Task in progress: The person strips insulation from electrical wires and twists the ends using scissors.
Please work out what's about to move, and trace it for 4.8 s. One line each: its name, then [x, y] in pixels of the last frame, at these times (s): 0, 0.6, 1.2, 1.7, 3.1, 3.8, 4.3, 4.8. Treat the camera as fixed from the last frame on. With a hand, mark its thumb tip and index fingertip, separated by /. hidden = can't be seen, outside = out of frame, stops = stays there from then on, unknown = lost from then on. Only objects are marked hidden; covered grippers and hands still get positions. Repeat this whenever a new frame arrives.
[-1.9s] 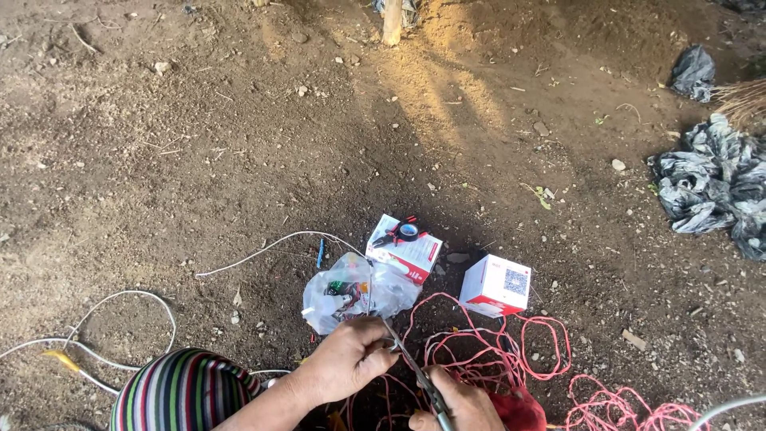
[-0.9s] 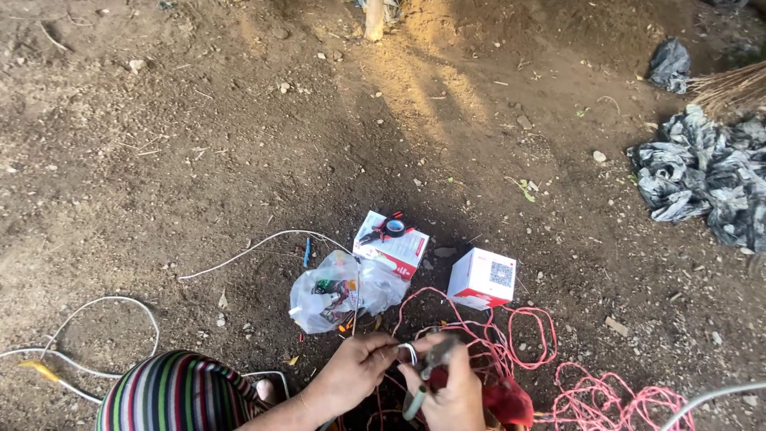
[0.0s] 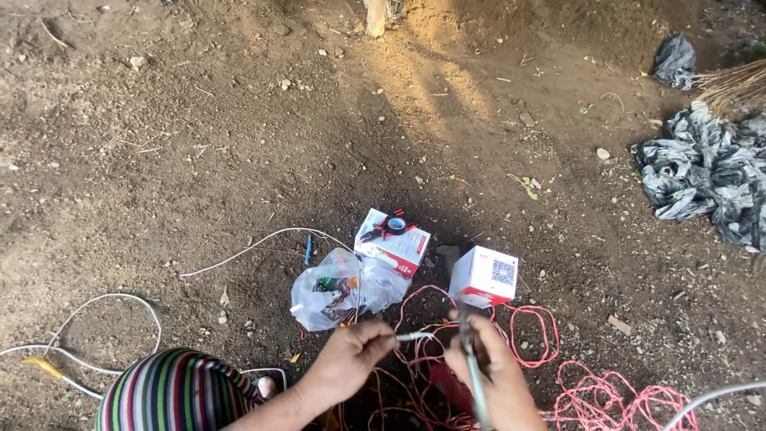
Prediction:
large scissors with grey-green handles: [469, 353] [442, 370] [444, 371] [447, 371] [448, 369] [453, 357] [416, 359] [420, 366]
white electrical cable: [405, 338] [368, 322] [364, 328] [366, 330] [367, 332] [378, 311] [392, 317] [391, 319]
left hand: [391, 347]/[396, 346] [349, 326]/[353, 327] [345, 331]/[347, 334] [348, 330]/[346, 334] [349, 332]/[353, 337] [362, 320]/[375, 321] [389, 330]/[385, 338] [386, 336]/[381, 341]
right hand: [444, 360]/[453, 315] [432, 412]/[442, 353] [440, 408]/[443, 358] [444, 405]/[443, 356] [442, 403]/[447, 356] [433, 384]/[448, 338] [399, 395]/[402, 343] [397, 388]/[420, 345]

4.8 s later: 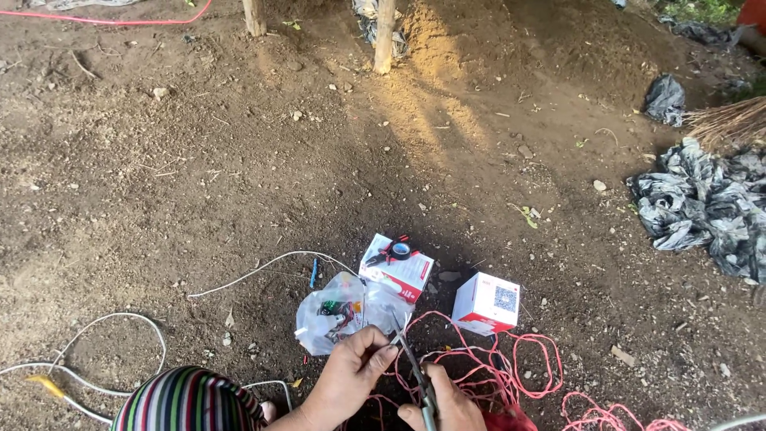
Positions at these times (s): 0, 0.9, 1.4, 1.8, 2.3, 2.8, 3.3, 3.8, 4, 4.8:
white electrical cable: [396, 339] [394, 353] [397, 337] [398, 356] [395, 343] stops
left hand: [392, 355]/[386, 360] [384, 362]/[379, 379] [386, 349]/[384, 343] [386, 363]/[381, 378] [389, 353]/[389, 367] [388, 351]/[390, 368] [382, 346]/[381, 363] [386, 350]/[389, 369] stops
right hand: [401, 410]/[423, 367] [407, 420]/[412, 386] [407, 406]/[422, 374] [410, 424]/[415, 392] [409, 411]/[409, 373] [403, 414]/[401, 384] [422, 411]/[400, 394] [408, 417]/[405, 380] [421, 416]/[398, 390] [436, 422]/[395, 391]

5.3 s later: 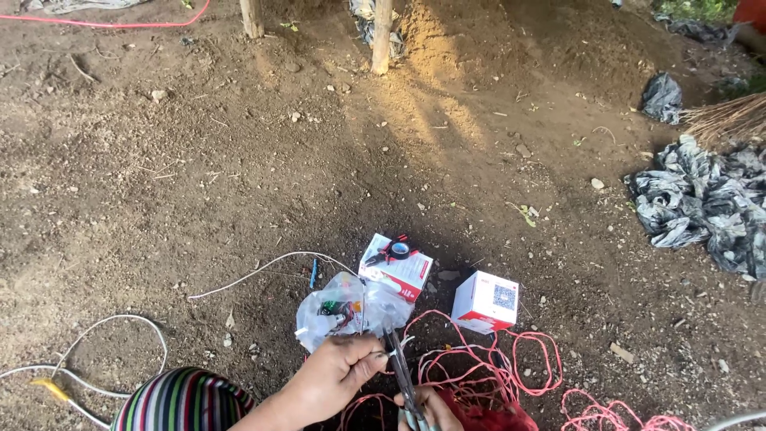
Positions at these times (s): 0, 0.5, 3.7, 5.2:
large scissors with grey-green handles: [408, 395] [411, 393] hidden [452, 384]
left hand: [385, 363]/[380, 370] [385, 360]/[382, 372] [390, 374]/[404, 376] [381, 365]/[398, 363]

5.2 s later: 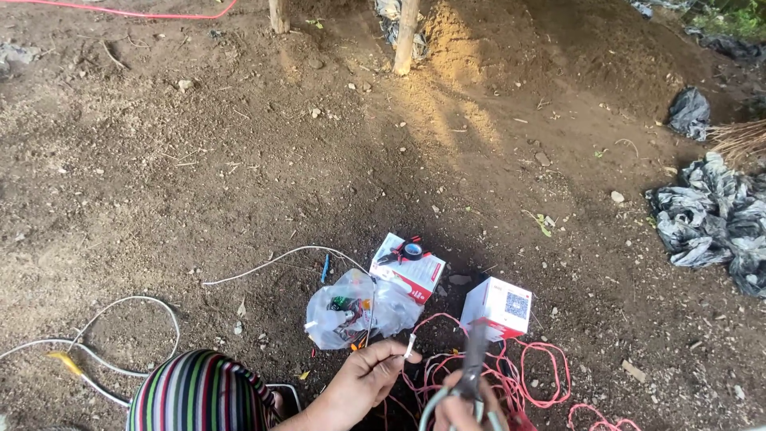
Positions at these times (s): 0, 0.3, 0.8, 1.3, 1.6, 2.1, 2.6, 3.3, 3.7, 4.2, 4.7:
large scissors with grey-green handles: [467, 385] [473, 385] [458, 394] [497, 383] [471, 394] [462, 386] [472, 392] [439, 394] [446, 393] [459, 394] [459, 381]
white electrical cable: [408, 351] [427, 382] [428, 398] [424, 384] [433, 400] [429, 396] [430, 391] [426, 404] [428, 402] [429, 390] [429, 409]
left hand: [399, 362]/[415, 361] [412, 394]/[421, 391] [415, 404]/[420, 400] [416, 392]/[420, 395] [424, 409]/[422, 409] [420, 391]/[424, 396] [420, 401]/[428, 396] [413, 409]/[429, 393] [410, 410]/[416, 404] [415, 397]/[418, 394] [411, 416]/[413, 414]
right hand: [456, 391]/[450, 385] [437, 398]/[468, 363] [434, 402]/[450, 360] [465, 394]/[480, 350] [442, 405]/[450, 358] [436, 404]/[442, 369] [442, 401]/[455, 364] [438, 417]/[441, 367] [444, 412]/[450, 358] [438, 404]/[454, 353] [442, 417]/[457, 356]

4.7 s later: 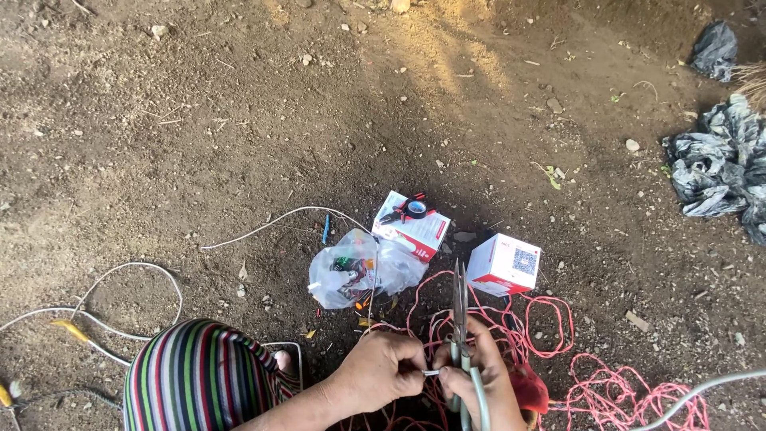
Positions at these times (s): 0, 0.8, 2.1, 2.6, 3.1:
large scissors with grey-green handles: [461, 344] [456, 343] [438, 351] [439, 352] [435, 358]
white electrical cable: [430, 372] [429, 372] [392, 309] [389, 311] [389, 318]
left hand: [411, 381]/[413, 380] [412, 383]/[413, 381] [385, 329]/[393, 314] [388, 326]/[390, 317] [386, 330]/[389, 325]
right hand: [442, 379]/[458, 318] [438, 375]/[457, 312] [411, 381]/[451, 321] [430, 366]/[446, 321] [426, 378]/[440, 332]

